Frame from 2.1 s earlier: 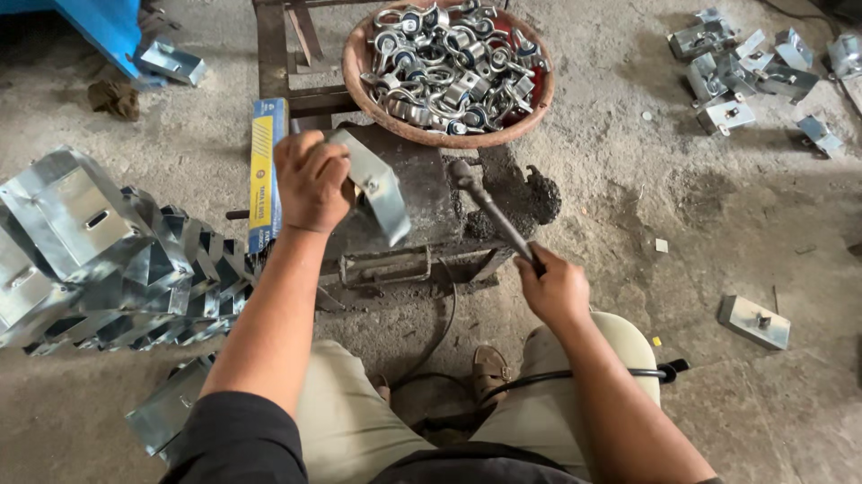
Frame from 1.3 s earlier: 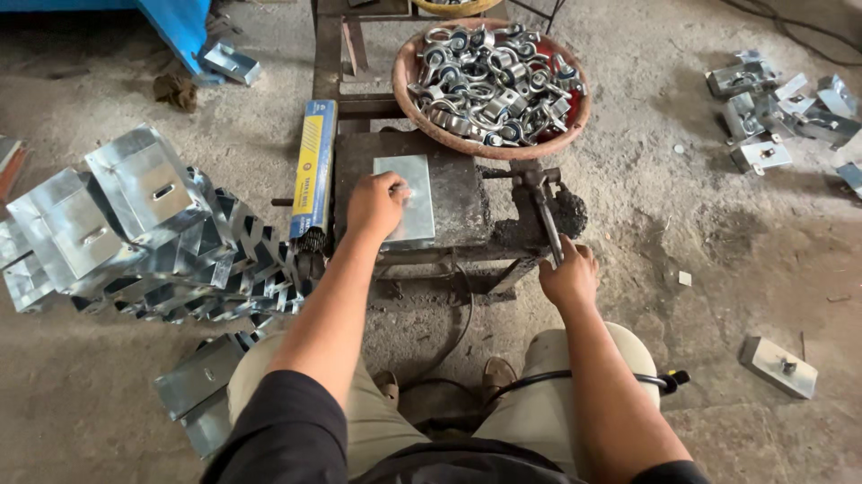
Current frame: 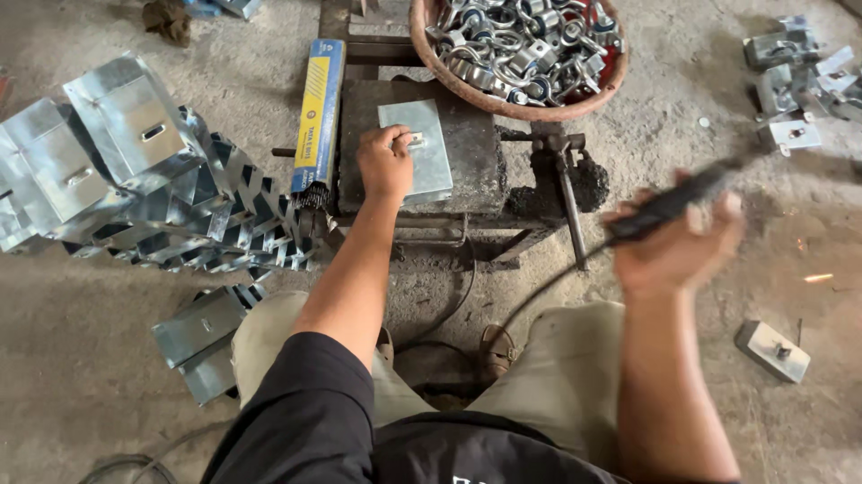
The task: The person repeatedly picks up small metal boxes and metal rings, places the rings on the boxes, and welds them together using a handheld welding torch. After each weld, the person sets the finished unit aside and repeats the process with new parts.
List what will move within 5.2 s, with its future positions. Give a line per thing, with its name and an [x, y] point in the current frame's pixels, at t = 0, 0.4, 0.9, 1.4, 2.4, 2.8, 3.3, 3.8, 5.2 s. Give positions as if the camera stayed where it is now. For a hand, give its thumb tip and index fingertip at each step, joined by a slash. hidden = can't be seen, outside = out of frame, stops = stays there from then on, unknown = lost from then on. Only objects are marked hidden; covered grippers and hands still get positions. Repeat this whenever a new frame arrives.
black welding electrode holder: [680, 198] [535, 183] [520, 196] [511, 200] [510, 197] [521, 193] [513, 196] [520, 197] [581, 189]
left hand: [406, 131]/[406, 125] [406, 132]/[407, 128] [406, 136]/[408, 130] [406, 136]/[408, 132] [395, 145]/[407, 131] [407, 134]/[411, 128] [407, 136]/[409, 135] [406, 138]/[409, 130] [370, 207]/[441, 198]
right hand: [727, 206]/[672, 177] [492, 212]/[520, 196] [482, 228]/[511, 210] [476, 230]/[505, 211] [475, 229]/[501, 210] [481, 222]/[516, 192] [475, 226]/[502, 206] [485, 229]/[511, 198] [547, 192]/[566, 171]

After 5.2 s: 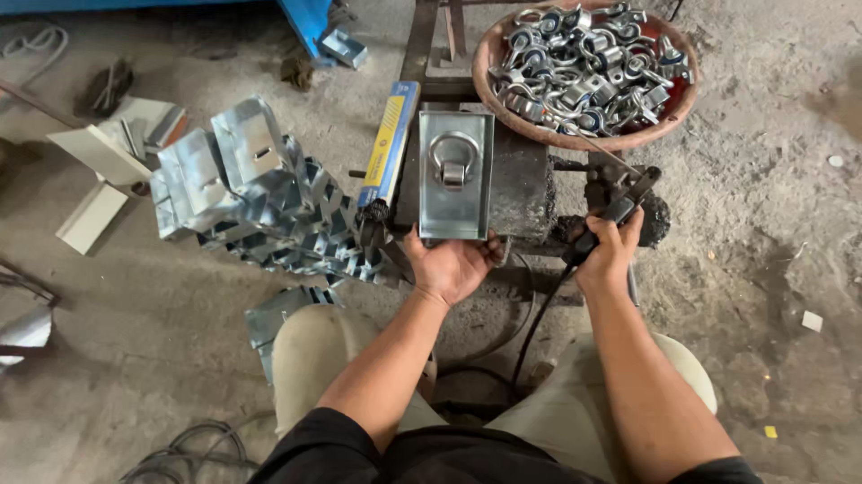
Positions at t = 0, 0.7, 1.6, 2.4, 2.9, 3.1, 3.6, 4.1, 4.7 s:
galvanized metal box with ring: [455, 176] [463, 169] [473, 199] stops
black welding electrode holder: [614, 215] [611, 212] [575, 228] [577, 229] [579, 233] [580, 235] [579, 241] [513, 229] [353, 244]
left hand: [415, 224]/[482, 220] [422, 215]/[489, 209] [427, 236]/[425, 177] [424, 237]/[424, 175] [427, 238]/[426, 175] [427, 238]/[425, 176] [433, 235]/[426, 169] [502, 365]/[502, 328] [507, 341]/[509, 327]
right hand: [595, 221]/[618, 201] [598, 221]/[612, 205] [546, 248]/[570, 228] [539, 250]/[558, 232] [548, 247]/[560, 232] [549, 246]/[560, 231] [558, 246]/[564, 231] [530, 259]/[566, 227] [449, 276]/[470, 237]

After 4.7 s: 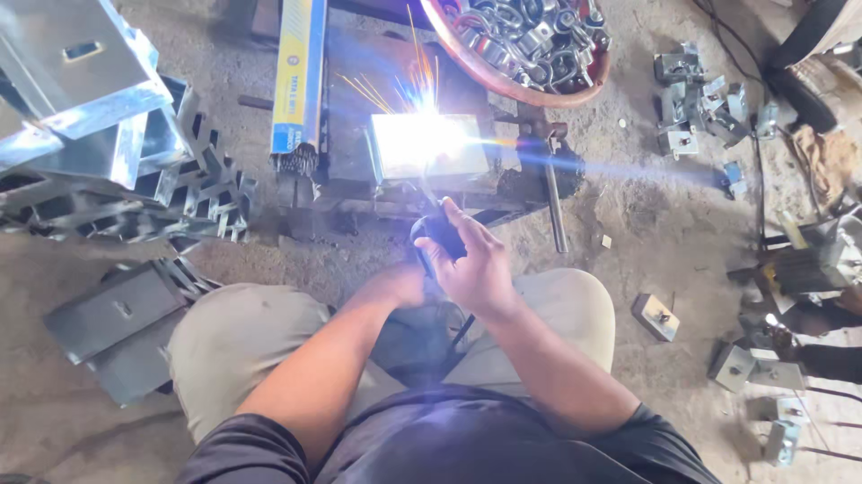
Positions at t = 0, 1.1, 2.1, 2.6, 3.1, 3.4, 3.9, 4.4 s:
galvanized metal box with ring: [428, 145] [428, 145] [428, 145] [428, 145] [450, 152] [565, 231] outside outside
black welding electrode holder: [436, 231] [441, 228] [441, 228] [605, 232] [605, 350] [618, 365] [620, 355] [620, 355]
left hand: [437, 294]/[431, 280] [445, 304]/[432, 288] [431, 304]/[427, 289] [423, 232]/[410, 215] [407, 189]/[409, 134] [520, 275]/[573, 228] [748, 409]/[813, 360] unknown
right hand: [422, 241]/[448, 198] [427, 240]/[452, 198] [431, 236]/[454, 195] [649, 225]/[602, 217] [612, 351]/[599, 346] [631, 373]/[616, 394] [638, 392]/[634, 415] [690, 339]/[675, 354]

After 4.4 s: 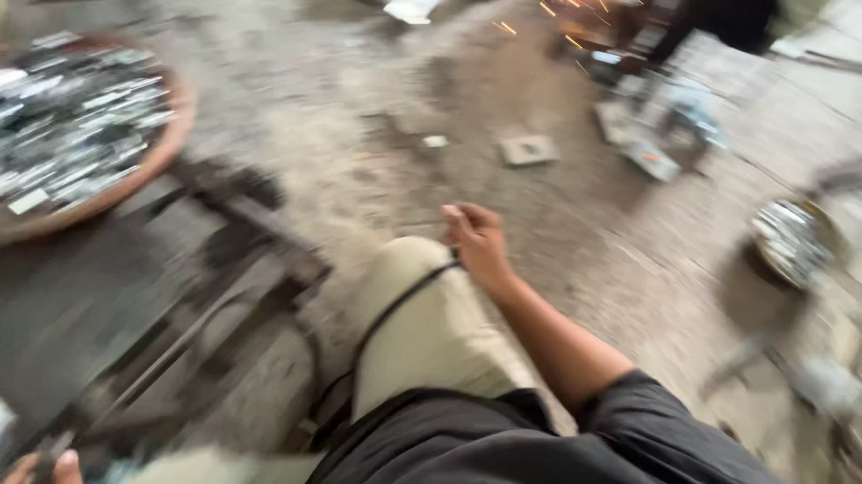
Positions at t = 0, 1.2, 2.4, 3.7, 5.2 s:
steel-handled hammer: [249, 212] [249, 212] [249, 212] [212, 206] hidden
galvanized slotted metal box: hidden outside [132, 366] [119, 365] [134, 360]
right hand: [450, 212]/[454, 233] [260, 306]/[278, 316] [172, 360]/[192, 332] [216, 266]/[209, 224] unknown

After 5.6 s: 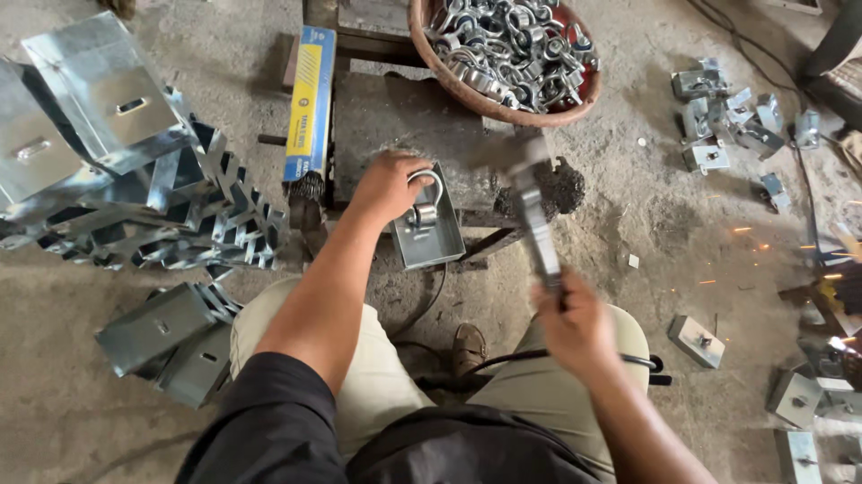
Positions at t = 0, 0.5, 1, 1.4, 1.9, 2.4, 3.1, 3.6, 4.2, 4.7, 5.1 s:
steel-handled hammer: [535, 215] [509, 254] [545, 201] [556, 182] [566, 196] stops
black welding electrode holder: [657, 374] [657, 374] [657, 374] [657, 374] [657, 374] [645, 361] [558, 211] [524, 195] [513, 201] stops
galvanized slotted metal box: [426, 218] [425, 215] [434, 221] [414, 160] [416, 150] [426, 150] stops
steel ring with bracket: [424, 199] [419, 198] [430, 200] [415, 157] [422, 152] [428, 147] stops
left hand: [430, 181]/[430, 164] [414, 176]/[408, 166] [424, 177]/[424, 166] [424, 231]/[415, 209] [421, 143]/[419, 137] [428, 148]/[426, 133] [414, 134]/[420, 129] [413, 137]/[416, 135] stops
right hand: [547, 298]/[550, 292] [507, 296]/[517, 292] [551, 252]/[560, 244] [546, 234]/[555, 215] [645, 301]/[661, 290] [651, 346]/[636, 344] [537, 210]/[542, 202] [485, 211]/[510, 197] [478, 218]/[502, 198] stops

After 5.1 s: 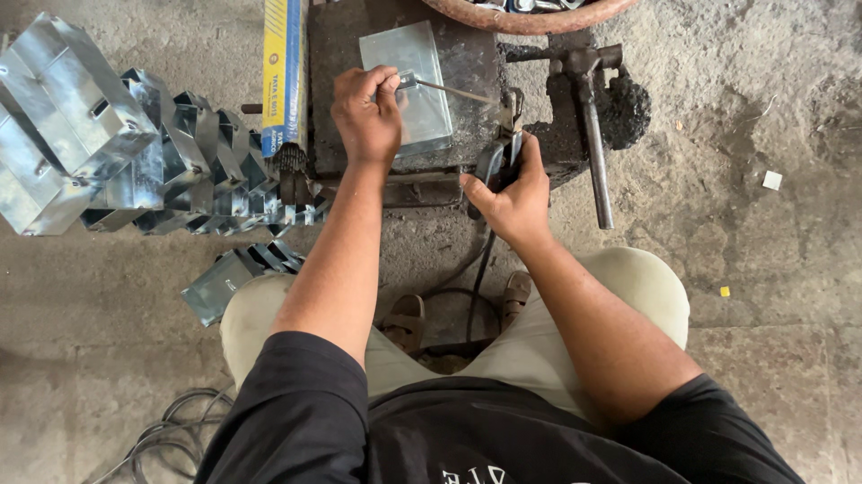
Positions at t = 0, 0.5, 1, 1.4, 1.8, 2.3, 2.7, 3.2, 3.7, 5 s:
black welding electrode holder: [501, 151] [508, 147] [506, 148] [504, 149] [502, 149] [509, 151] [525, 155] [542, 154] [568, 162] [508, 177]
galvanized slotted metal box: [405, 85] [406, 85] [407, 87] [407, 86] [407, 84] [408, 89] [409, 100] [389, 103] [370, 101] [403, 128]
steel ring with bracket: [405, 79] [407, 79] hidden hidden hidden hidden hidden [388, 97] [368, 127] [400, 127]
left hand: [394, 75]/[396, 73] [395, 75]/[396, 71] [385, 85]/[390, 72] [388, 81]/[393, 71] [385, 83]/[387, 71] [393, 79]/[394, 74] [390, 79]/[389, 77] [436, 147]/[349, 128] [319, 158]/[372, 138] [352, 188]/[338, 101]
right hand: [465, 176]/[501, 142] [472, 173]/[504, 144] [476, 175]/[503, 140] [472, 173]/[500, 149] [470, 176]/[498, 144] [472, 176]/[502, 152] [488, 174]/[521, 146] [509, 160]/[537, 135] [547, 156]/[569, 131] [476, 189]/[518, 143]

